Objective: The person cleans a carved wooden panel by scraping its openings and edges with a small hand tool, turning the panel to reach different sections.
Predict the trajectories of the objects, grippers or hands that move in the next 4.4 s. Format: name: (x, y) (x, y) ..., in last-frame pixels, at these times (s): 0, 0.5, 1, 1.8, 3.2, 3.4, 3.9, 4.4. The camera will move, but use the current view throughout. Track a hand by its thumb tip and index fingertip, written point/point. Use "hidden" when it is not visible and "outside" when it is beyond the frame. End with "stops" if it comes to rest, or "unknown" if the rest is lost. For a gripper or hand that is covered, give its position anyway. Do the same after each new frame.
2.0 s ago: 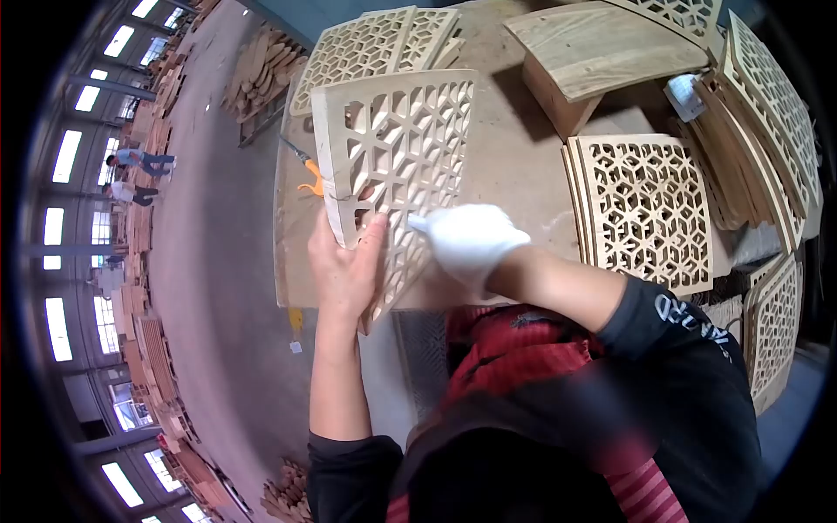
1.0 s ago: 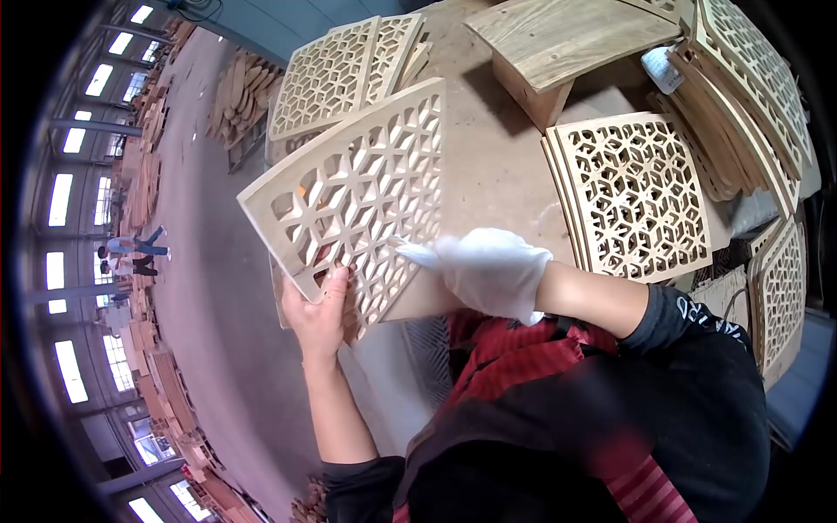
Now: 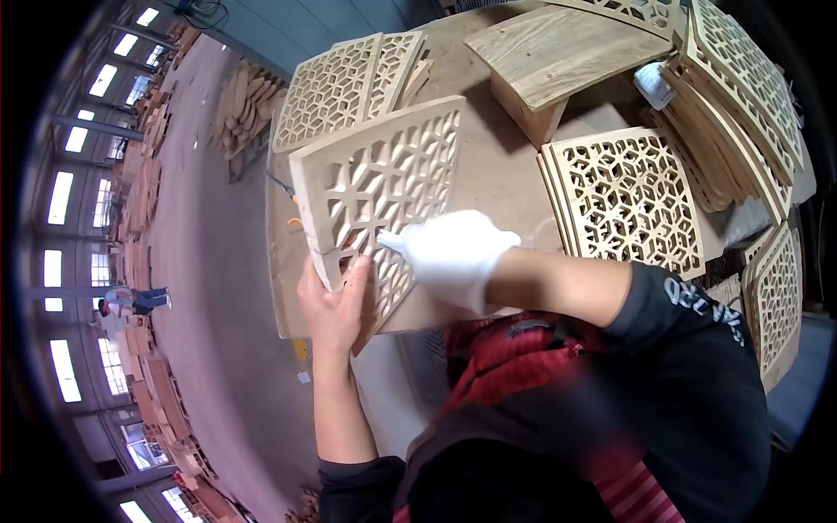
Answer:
carved wooden lattice panel: (386, 203) (395, 194) (375, 212) (369, 196) (366, 212) (365, 216) (361, 216) (369, 218)
small tape-wrapped scraping tool: (392, 242) (402, 245) (413, 250) (372, 207) (406, 233) (411, 235) (399, 222) (373, 176)
left hand: (363, 258)/(345, 238) (372, 257)/(352, 236) (348, 273)/(330, 256) (369, 257)/(348, 229) (339, 277)/(322, 257) (336, 276)/(321, 259) (335, 273)/(320, 258) (346, 261)/(327, 244)
right hand: (436, 266)/(410, 247) (429, 256)/(412, 241) (458, 271)/(424, 247) (412, 227)/(410, 222) (438, 258)/(426, 236) (430, 248)/(451, 253) (425, 235)/(432, 229) (434, 210)/(392, 176)

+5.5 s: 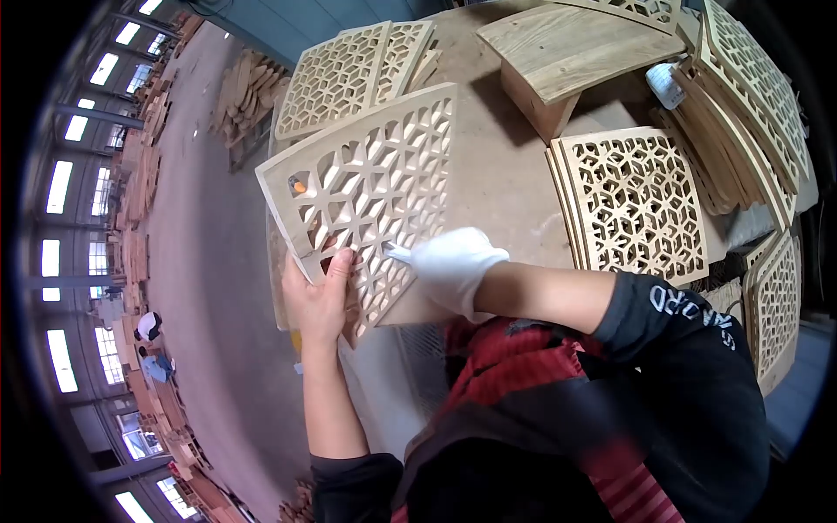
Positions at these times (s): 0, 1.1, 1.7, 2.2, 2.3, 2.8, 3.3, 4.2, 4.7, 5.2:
carved wooden lattice panel: (373, 199) (380, 183) (381, 176) (373, 168) (377, 165) (394, 157) (370, 167) (383, 151) (384, 149) (366, 171)
small tape-wrapped scraping tool: (402, 254) (409, 252) (407, 246) (399, 238) (426, 255) (437, 256) (447, 257) (426, 225) (411, 221) (413, 250)
left hand: (346, 248)/(331, 238) (349, 222)/(332, 211) (350, 215)/(331, 196) (335, 192)/(320, 180) (334, 190)/(320, 177) (352, 174)/(341, 160) (328, 176)/(315, 168) (346, 143)/(338, 133) (349, 147)/(339, 134) (328, 175)/(317, 167)
right hand: (423, 264)/(414, 261) (427, 264)/(419, 258) (435, 261)/(430, 257) (434, 263)/(419, 247) (450, 265)/(441, 259) (412, 241)/(408, 235) (468, 267)/(449, 258) (454, 235)/(451, 235) (434, 236)/(416, 220) (433, 262)/(439, 268)

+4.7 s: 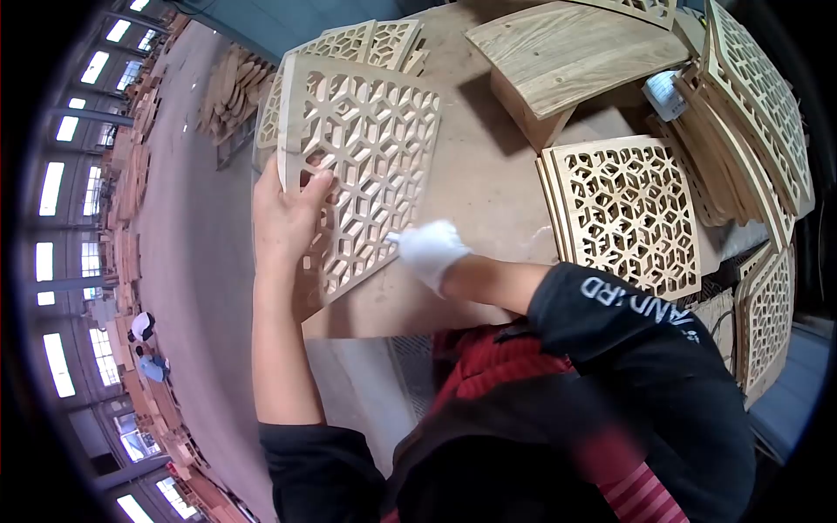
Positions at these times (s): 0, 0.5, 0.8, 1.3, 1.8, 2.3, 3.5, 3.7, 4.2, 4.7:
carved wooden lattice panel: (362, 174) (344, 197) (353, 197) (365, 203) (349, 209) (369, 194) (360, 202) (347, 204) (363, 196) (346, 201)
small tape-wrapped scraping tool: (395, 238) (396, 276) (367, 275) (360, 275) (384, 290) hidden (388, 292) (418, 280) (365, 259) (338, 244)
left hand: (325, 174)/(315, 158) (305, 204)/(293, 194) (318, 206)/(303, 193) (339, 223)/(322, 201) (315, 233)/(303, 216) (339, 215)/(325, 193) (317, 216)/(304, 198) (282, 229)/(292, 211) (262, 223)/(308, 194) (272, 211)/(300, 197)
right hand: (419, 254)/(400, 237) (416, 288)/(423, 292) (395, 289)/(395, 286) (406, 301)/(385, 288) (424, 308)/(411, 301) (406, 282)/(374, 267) (415, 302)/(394, 291) (453, 298)/(411, 269) (417, 286)/(385, 262) (372, 262)/(379, 260)

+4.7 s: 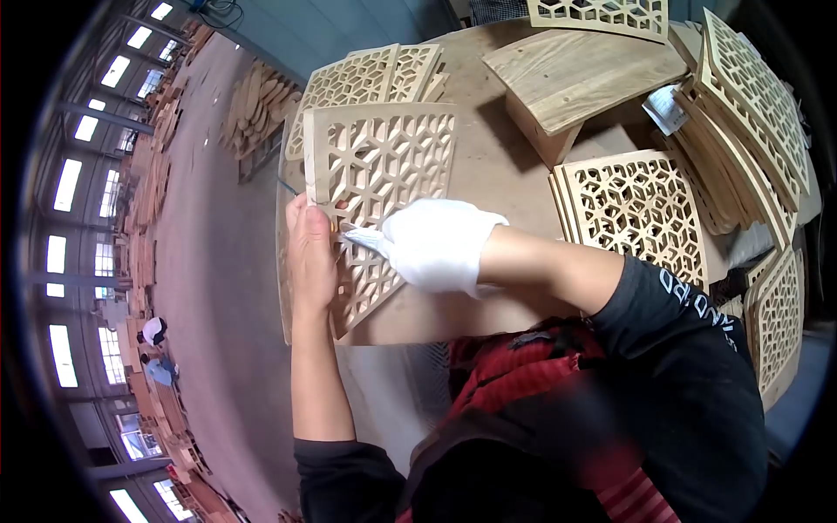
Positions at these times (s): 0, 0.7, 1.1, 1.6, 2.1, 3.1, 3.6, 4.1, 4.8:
carved wooden lattice panel: (377, 203) (389, 187) (389, 181) (389, 178) (381, 196) (378, 208) (384, 206) (377, 214) (385, 218)
small tape-wrapped scraping tool: (369, 239) (366, 227) (365, 222) (365, 218) (430, 279) (439, 239) (380, 175) (368, 171) (358, 149)
left hand: (311, 207)/(334, 199) (330, 191)/(344, 193) (340, 188)/(349, 199) (336, 181)/(342, 193) (302, 199)/(325, 198) (314, 232)/(313, 222) (333, 208)/(328, 209) (368, 193)/(336, 180) (365, 176)/(346, 172)
right hand: (400, 256)/(405, 257) (418, 254)/(405, 245) (398, 255)/(397, 243) (396, 245)/(405, 241) (461, 300)/(453, 287) (475, 268)/(425, 228) (421, 210)/(401, 184) (413, 210)/(399, 192) (391, 184)/(385, 169)

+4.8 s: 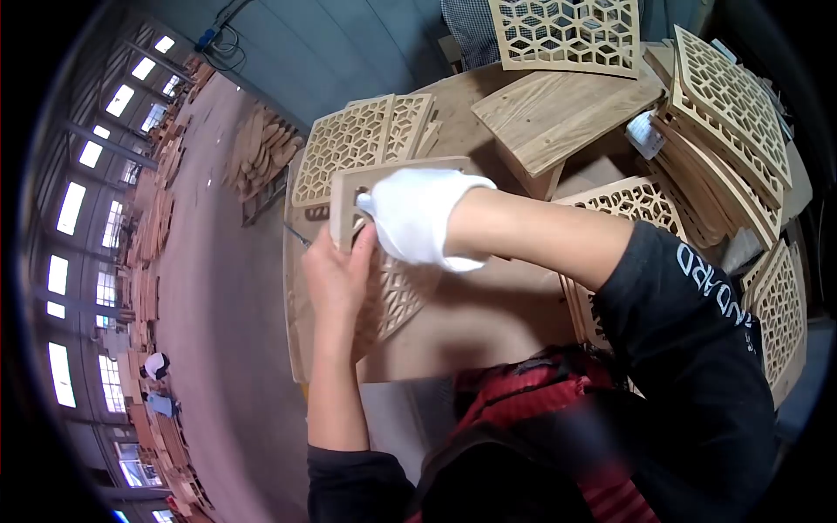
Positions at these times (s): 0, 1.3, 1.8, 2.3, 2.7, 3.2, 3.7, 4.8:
carved wooden lattice panel: (390, 261) (363, 270) (367, 274) (369, 271) (376, 260) (377, 263) (367, 267) (371, 267)
small tape-wrapped scraping tool: (365, 203) (427, 277) (400, 252) (397, 228) (401, 217) (403, 218) (454, 295) (403, 219)
left hand: (371, 225)/(354, 222) (302, 286)/(294, 278) (310, 264)/(293, 265) (330, 243)/(307, 256) (340, 227)/(317, 238) (344, 228)/(317, 242) (291, 253)/(278, 259) (321, 265)/(290, 250)
right hand: (394, 232)/(388, 219) (446, 286)/(437, 267) (437, 268)/(402, 241) (429, 249)/(415, 237) (416, 227)/(416, 228) (420, 234)/(423, 232) (476, 302)/(453, 291) (418, 228)/(420, 224)

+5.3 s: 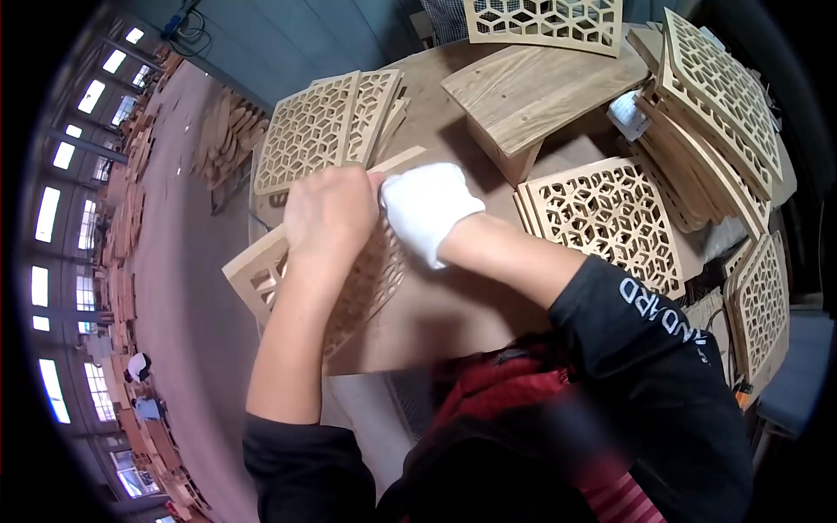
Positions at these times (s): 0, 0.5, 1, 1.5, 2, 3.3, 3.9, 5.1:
carved wooden lattice panel: (356, 261) (338, 264) (332, 266) (328, 281) (333, 279) (327, 290) (325, 290) (328, 299)
small tape-wrapped scraping tool: (383, 196) (363, 193) (421, 229) (381, 199) (365, 197) (418, 240) (351, 231) (393, 255)
left hand: (376, 179)/(350, 193) (344, 176)/(319, 197) (319, 189)/(297, 211) (306, 218)/(289, 240) (323, 217)/(297, 239) (292, 231)/(273, 249) (318, 230)/(296, 249) (293, 239)/(276, 261)
right hand: (395, 204)/(397, 203) (387, 212)/(387, 205) (434, 238)/(436, 237) (401, 210)/(416, 207) (383, 207)/(390, 203) (435, 255)/(451, 252) (368, 253)/(368, 247) (418, 266)/(423, 262)

